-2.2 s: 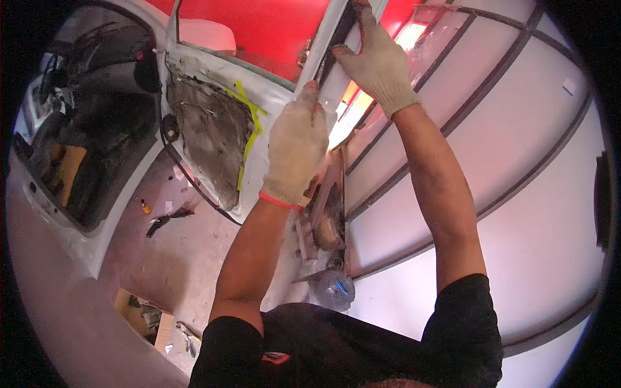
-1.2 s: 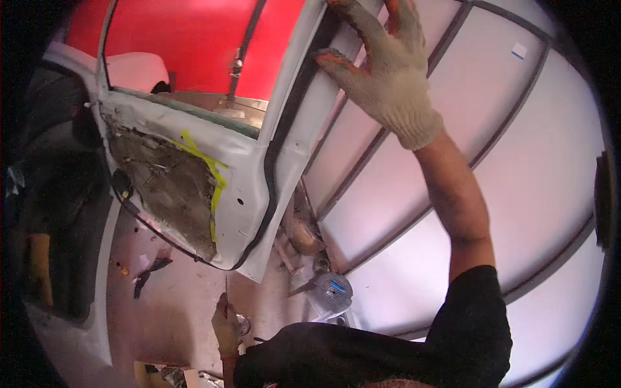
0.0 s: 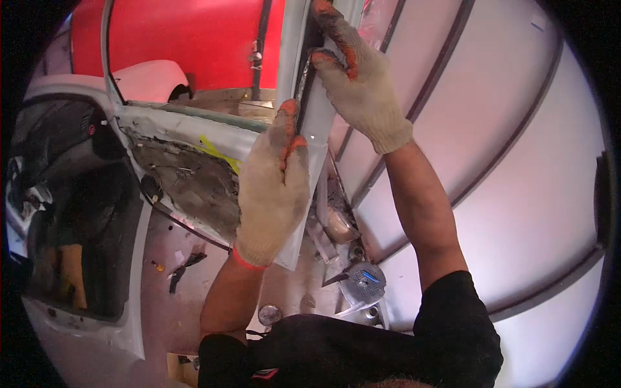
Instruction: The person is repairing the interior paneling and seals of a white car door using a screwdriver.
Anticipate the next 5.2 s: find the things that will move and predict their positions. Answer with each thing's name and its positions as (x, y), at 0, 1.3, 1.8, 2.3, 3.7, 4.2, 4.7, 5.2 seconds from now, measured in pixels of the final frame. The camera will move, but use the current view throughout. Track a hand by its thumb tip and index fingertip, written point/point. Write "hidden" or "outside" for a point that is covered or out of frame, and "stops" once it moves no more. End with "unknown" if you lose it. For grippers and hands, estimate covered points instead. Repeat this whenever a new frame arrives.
screwdriver: (300, 89) (297, 91) (302, 118) (230, 222) hidden outside outside outside
white car door: (209, 145) (208, 152) (207, 146) (210, 157) (241, 135) (287, 104) (285, 105) (282, 106)
black rubber door seal: (307, 78) (305, 88) (303, 89) (301, 92) (314, 41) (340, 26) (334, 34) (334, 34)
left hand: (298, 144)/(289, 105) (310, 140)/(293, 106) (302, 166)/(288, 125) (230, 230)/(216, 199) unknown
right hand: (319, 50)/(325, 12) (317, 51)/(325, 9) (313, 52)/(323, 9) (314, 47)/(318, 4) outside outside outside outside

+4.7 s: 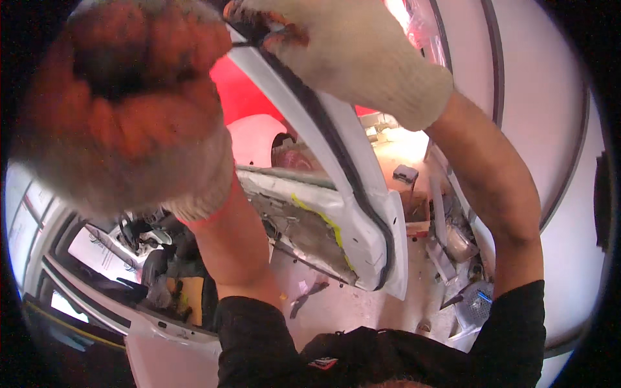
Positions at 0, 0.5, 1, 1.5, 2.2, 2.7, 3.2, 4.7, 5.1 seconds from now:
screwdriver: (238, 45) (226, 76) (249, 79) (194, 98) (213, 40) (228, 40) (226, 48) (172, 20) (174, 18)
white car door: (299, 201) (290, 208) (298, 210) (285, 220) (292, 211) (293, 210) (293, 218) (286, 217) (283, 220)
black rubber door seal: (318, 116) (311, 125) (322, 130) (308, 127) (318, 117) (317, 119) (316, 121) (309, 105) (302, 106)
left hand: (47, 76)/(92, 106) (76, 191)/(112, 178) (64, 135)/(117, 149) unknown
right hand: (265, 34)/(247, 19) (261, 46)/(252, 31) (261, 40)/(249, 18) (264, 44)/(244, 14) (280, 38)/(268, 11) (252, 31)/(265, 20) (255, 28)/(253, 6) (235, 3)/outside (222, 7)/outside

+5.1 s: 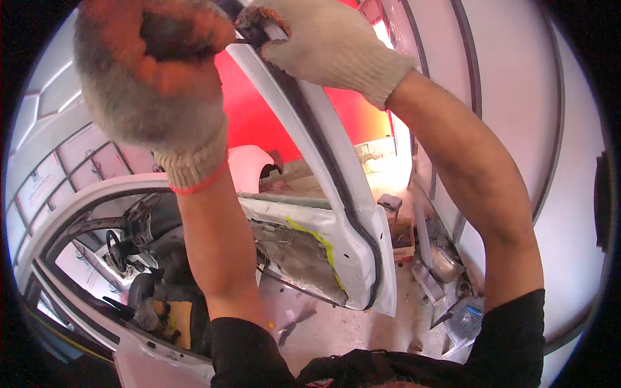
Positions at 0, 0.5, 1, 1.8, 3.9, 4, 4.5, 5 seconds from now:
screwdriver: (240, 42) (233, 33) hidden hidden hidden hidden (138, 10) (145, 13)
white car door: (295, 221) (292, 216) (296, 225) (293, 222) (279, 229) (277, 229) (277, 227) (283, 221)
black rubber door seal: (314, 128) (311, 126) (317, 124) (315, 120) (302, 107) (298, 105) (299, 105) (303, 102)
left hand: (83, 25)/(125, 55) (73, 53)/(107, 67) unknown
right hand: (263, 40)/(265, 20) (268, 26)/(267, 24) (268, 20)/(255, 2) (270, 16)/outside outside outside outside outside

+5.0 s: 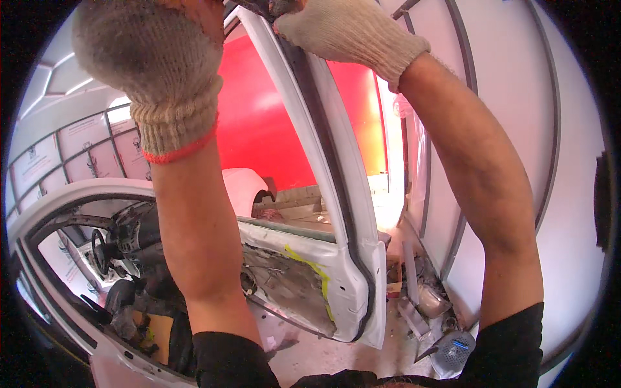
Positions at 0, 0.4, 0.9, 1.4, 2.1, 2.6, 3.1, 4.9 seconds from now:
screwdriver: (233, 6) (213, 5) (190, 5) hidden hidden hidden hidden hidden
white car door: (293, 252) (290, 250) (282, 257) (281, 255) (278, 256) (277, 262) (279, 259) (288, 259)
right hand: (293, 16)/(298, 14) (286, 15)/(295, 13) outside outside (275, 1)/outside outside outside (282, 15)/outside

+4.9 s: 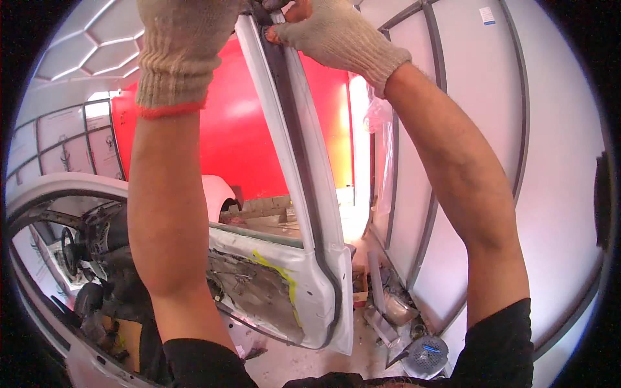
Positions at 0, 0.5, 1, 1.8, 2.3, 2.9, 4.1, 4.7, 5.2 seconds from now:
screwdriver: hidden hidden hidden hidden hidden (278, 56) (277, 44) (281, 41) (273, 43)
white car door: (262, 258) (264, 251) (265, 252) (260, 268) (253, 267) (263, 271) (251, 269) stops
black rubber door seal: (298, 145) (300, 144) (301, 148) (299, 153) (297, 154) (309, 223) (272, 43) (304, 176) (301, 181)
right hand: (276, 30)/(282, 10) (275, 28)/(290, 7) (274, 33)/(288, 30) (275, 25)/(282, 10) (275, 26)/(276, 12) (275, 17)/(283, 7) (278, 21)/(287, 15) (267, 21)/(275, 10) (274, 29)/(273, 17)

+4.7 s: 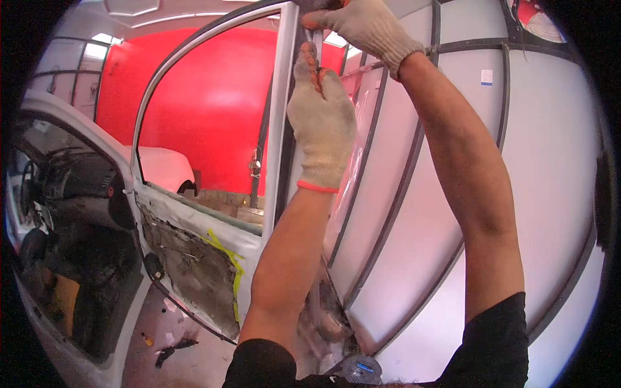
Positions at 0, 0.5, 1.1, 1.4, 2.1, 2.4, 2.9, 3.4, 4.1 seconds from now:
screwdriver: (310, 39) (303, 38) (310, 34) (306, 46) (305, 51) (307, 58) (302, 56) (301, 53) (301, 51)
white car door: (213, 237) (217, 236) (219, 235) (219, 238) (226, 238) stops
black rubber door seal: (286, 160) (282, 164) (287, 160) (284, 165) (285, 167) (285, 168) (291, 44) (293, 41) (292, 38)
left hand: (322, 65)/(314, 48) (316, 74)/(296, 53) (321, 67)/(304, 45) (320, 76)/(300, 51) (319, 82)/(299, 59) (318, 80)/(305, 62) (312, 72)/(310, 64) (311, 74)/(296, 56) (312, 70)/(292, 50)
right hand: (308, 18)/(317, 12) (309, 26)/(311, 16) (305, 17)/(312, 10) (300, 27)/(304, 13) (302, 35)/(304, 13) (299, 34)/(302, 10) (292, 27)/(301, 9) (296, 30)/(301, 10) (290, 29)/(299, 12)

